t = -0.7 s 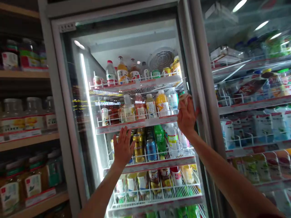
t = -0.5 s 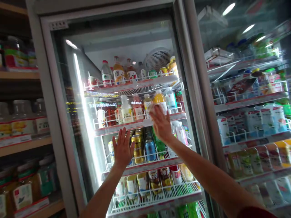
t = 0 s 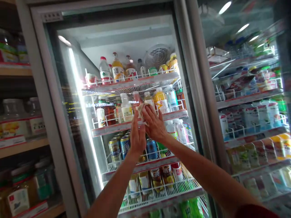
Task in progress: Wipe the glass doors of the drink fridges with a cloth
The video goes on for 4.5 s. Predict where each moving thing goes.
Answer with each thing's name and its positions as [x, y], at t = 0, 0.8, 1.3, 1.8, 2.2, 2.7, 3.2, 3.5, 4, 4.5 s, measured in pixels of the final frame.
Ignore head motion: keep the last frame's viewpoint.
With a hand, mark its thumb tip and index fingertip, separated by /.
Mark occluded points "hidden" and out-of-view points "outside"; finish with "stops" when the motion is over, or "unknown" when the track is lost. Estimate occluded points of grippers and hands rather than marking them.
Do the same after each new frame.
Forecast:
small crumpled beige cloth: [143, 110] [127, 103] [117, 112] [97, 116] [79, 120] [90, 116] [89, 111] [132, 119] [142, 121] [142, 117]
left hand: [142, 126]/[138, 113] [132, 112]/[129, 103] [123, 120]/[120, 110] [108, 124]/[103, 115] [92, 125]/[87, 116] [100, 122]/[97, 114] [100, 120]/[96, 110] [127, 129]/[133, 120] [134, 130]/[143, 122] [133, 124]/[141, 116]
right hand: [144, 125]/[142, 110] [176, 107]/[177, 95] [177, 107]/[177, 97] stops

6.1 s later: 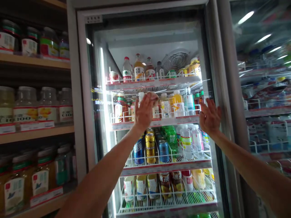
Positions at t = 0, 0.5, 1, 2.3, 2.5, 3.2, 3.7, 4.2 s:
small crumpled beige cloth: [152, 99] [185, 106] [195, 95] [168, 124] [150, 122] [139, 138] [137, 143] [127, 140]
left hand: [150, 109]/[154, 100] [176, 114]/[186, 107] [191, 104]/[197, 97] [162, 133]/[169, 125] [146, 131]/[152, 123] [134, 147]/[139, 138] [131, 151]/[137, 143] [128, 151]/[132, 142]
right hand: [200, 112]/[201, 102] [203, 112]/[208, 100] [212, 114]/[222, 98] [190, 123]/[189, 112] stops

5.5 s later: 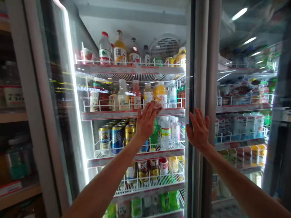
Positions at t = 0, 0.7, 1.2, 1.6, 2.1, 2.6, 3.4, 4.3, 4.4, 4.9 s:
small crumpled beige cloth: [156, 107] [173, 136] [123, 125] [82, 134] [68, 134] [96, 110] [94, 87] [126, 85] [109, 77] [119, 84]
left hand: [153, 121]/[158, 112] [166, 141]/[176, 138] [122, 140]/[128, 132] [88, 148]/[90, 138] [78, 144]/[72, 133] [90, 120]/[92, 109] [90, 97]/[92, 88] [122, 96]/[126, 87] [108, 90]/[110, 81] [122, 96]/[111, 78]
right hand: [187, 125]/[190, 112] [193, 132]/[196, 119] [160, 132]/[158, 120] [154, 132]/[152, 122] stops

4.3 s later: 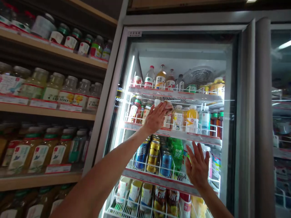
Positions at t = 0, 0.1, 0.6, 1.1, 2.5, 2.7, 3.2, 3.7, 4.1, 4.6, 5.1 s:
small crumpled beige cloth: [167, 107] [155, 100] [163, 106] [182, 104] [203, 138] [212, 142] [189, 152] [187, 157] [195, 148] [151, 154] [124, 161]
left hand: [162, 115]/[166, 109] [152, 109]/[154, 102] [162, 116]/[159, 102] [144, 123]/[142, 110] [145, 133]/[142, 120] [147, 149]/[144, 136] unknown
right hand: [187, 157]/[186, 146] [187, 157]/[186, 146] [167, 121]/[167, 107] [179, 113]/[178, 105] [198, 148]/[197, 137] [201, 151]/[205, 140] [187, 164]/[186, 151] [183, 169]/[184, 158] [188, 160]/[191, 148] [154, 167]/[148, 156] [129, 169]/[119, 161]

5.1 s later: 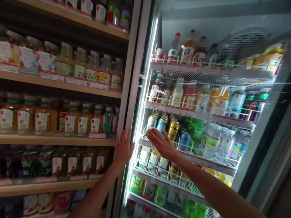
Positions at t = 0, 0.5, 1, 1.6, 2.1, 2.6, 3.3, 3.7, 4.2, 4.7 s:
small crumpled beige cloth: [151, 134] [134, 134] [143, 95] [141, 93] [144, 85] [196, 75] [233, 85] [252, 95] [208, 116] [205, 128]
left hand: [134, 142]/[131, 131] [125, 140]/[121, 128] [131, 134]/[128, 122] [138, 123]/[132, 110] [145, 114]/[140, 100] [169, 97]/[165, 83] [172, 94]/[169, 81] [172, 94]/[168, 81] [169, 117]/[169, 105] [169, 117]/[168, 105]
right hand: [156, 141]/[148, 133] [138, 140]/[129, 134] [147, 110]/[139, 101] [145, 101]/[137, 93] [150, 93]/[141, 86] [194, 88]/[192, 76] [227, 96]/[228, 84] [241, 107]/[243, 95] [209, 126]/[207, 114] [205, 139]/[203, 128]

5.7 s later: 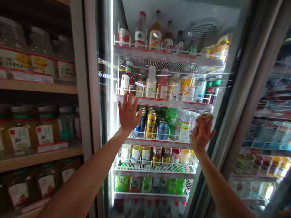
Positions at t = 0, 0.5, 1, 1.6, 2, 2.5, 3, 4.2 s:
small crumpled beige cloth: [205, 120] hidden hidden [140, 130] [168, 145] [198, 140] [207, 128] [144, 132]
left hand: [141, 110]/[137, 97] [139, 110]/[136, 98] [138, 111]/[135, 99] [119, 131]/[116, 120] [144, 147]/[143, 136] [164, 157]/[162, 145] [164, 156]/[162, 144] [148, 142]/[144, 129]

